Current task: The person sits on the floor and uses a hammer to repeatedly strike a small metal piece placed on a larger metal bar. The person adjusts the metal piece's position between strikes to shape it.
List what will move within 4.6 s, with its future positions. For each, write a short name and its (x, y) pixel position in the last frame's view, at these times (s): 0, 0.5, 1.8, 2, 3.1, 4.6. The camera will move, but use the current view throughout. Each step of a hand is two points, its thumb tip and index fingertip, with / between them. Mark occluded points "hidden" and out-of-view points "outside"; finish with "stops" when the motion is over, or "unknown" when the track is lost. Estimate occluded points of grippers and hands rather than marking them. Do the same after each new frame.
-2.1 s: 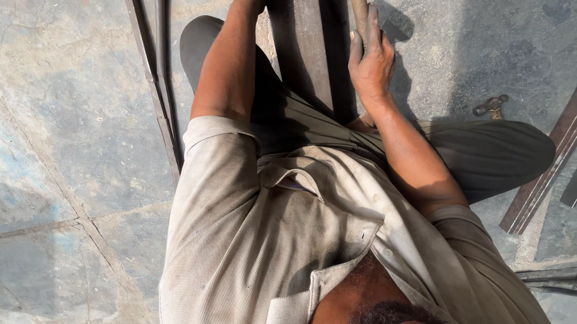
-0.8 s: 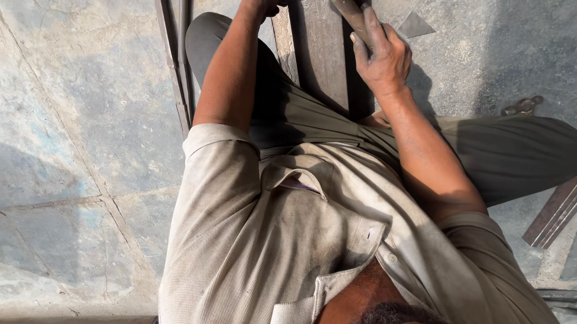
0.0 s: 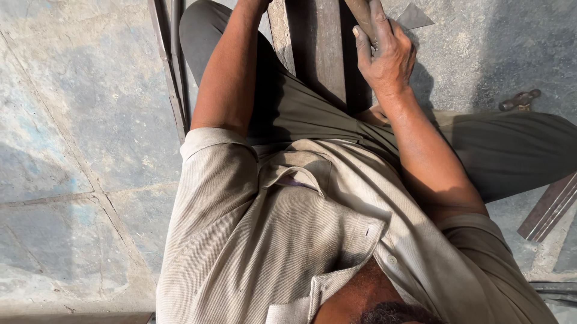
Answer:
wooden mallet: (357, 7) outside (392, 28) stops
right hand: (358, 32)/outside (356, 36)/(371, 6) (276, 111)/(276, 88) (263, 125)/(249, 95) (265, 86)/(263, 26) (282, 63)/outside

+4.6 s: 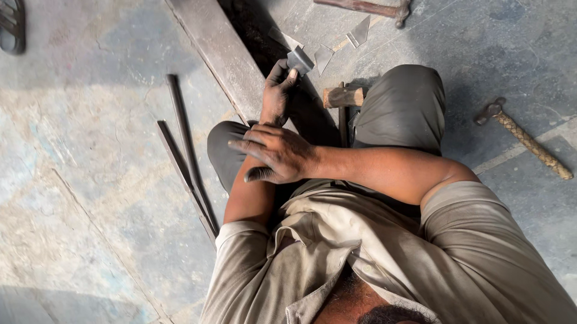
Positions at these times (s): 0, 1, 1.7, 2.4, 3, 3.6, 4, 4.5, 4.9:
small bent sheet-metal piece: (300, 60) (303, 71) (295, 83) (298, 99) hidden hidden hidden hidden hidden
left hand: (295, 70)/(296, 65) (296, 73)/(304, 71) (286, 85)/(282, 81) (290, 100)/(287, 102) (298, 125)/(290, 112) (289, 120)/(288, 109) (288, 125)/(288, 115) (287, 122)/(283, 110) (287, 122)/(281, 110)
right hand: (248, 185)/(233, 143) (240, 181)/(235, 149) (232, 172)/(236, 149) (240, 148)/(253, 136) (266, 108)/(278, 78) (271, 56)/(292, 3) (273, 74)/(286, 26) (266, 87)/(275, 46) (269, 95)/(275, 55)

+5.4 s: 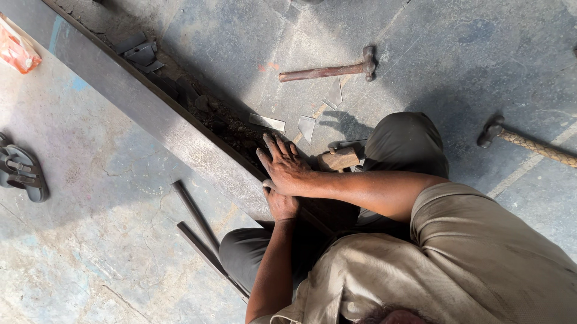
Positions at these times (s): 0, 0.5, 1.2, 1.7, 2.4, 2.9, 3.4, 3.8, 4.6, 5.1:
left hand: (293, 184)/(283, 174) (292, 185)/(281, 175) (293, 183)/(281, 171) (292, 183)/(282, 174) (290, 183)/(280, 176) (291, 184)/(283, 175) (291, 185)/(282, 177) (290, 187)/(282, 178) (293, 181)/(289, 174) (293, 164)/(291, 156)
right hand: (266, 184)/(260, 149) (265, 185)/(259, 150) (265, 185)/(259, 150) (265, 185)/(259, 150) (267, 185)/(261, 151) (267, 186)/(261, 152) (267, 184)/(262, 150) (266, 184)/(260, 150) (283, 112)/(297, 77) (285, 107)/(288, 81)

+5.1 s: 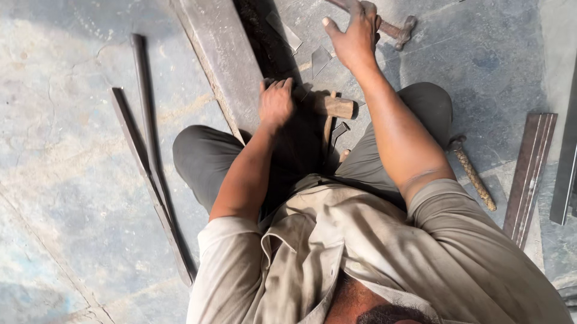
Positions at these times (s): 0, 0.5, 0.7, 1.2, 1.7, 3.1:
wooden mallet: (331, 115) (331, 115) (331, 115) (332, 112) (323, 74) (295, 85)
small bent sheet-metal piece: (293, 94) (298, 82) (285, 84) (259, 85) (266, 89) (241, 100)
left hand: (290, 89)/(291, 82) (288, 82)/(296, 78) (277, 84)/(285, 81) (256, 90)/(249, 92) (261, 95)/(247, 93) (238, 100)/(233, 102)
right hand: (324, 21)/outside (322, 31)/(334, 21) (313, 42)/(323, 34) (316, 142)/(319, 124) (324, 98)/(326, 69) (304, 102)/(298, 75)

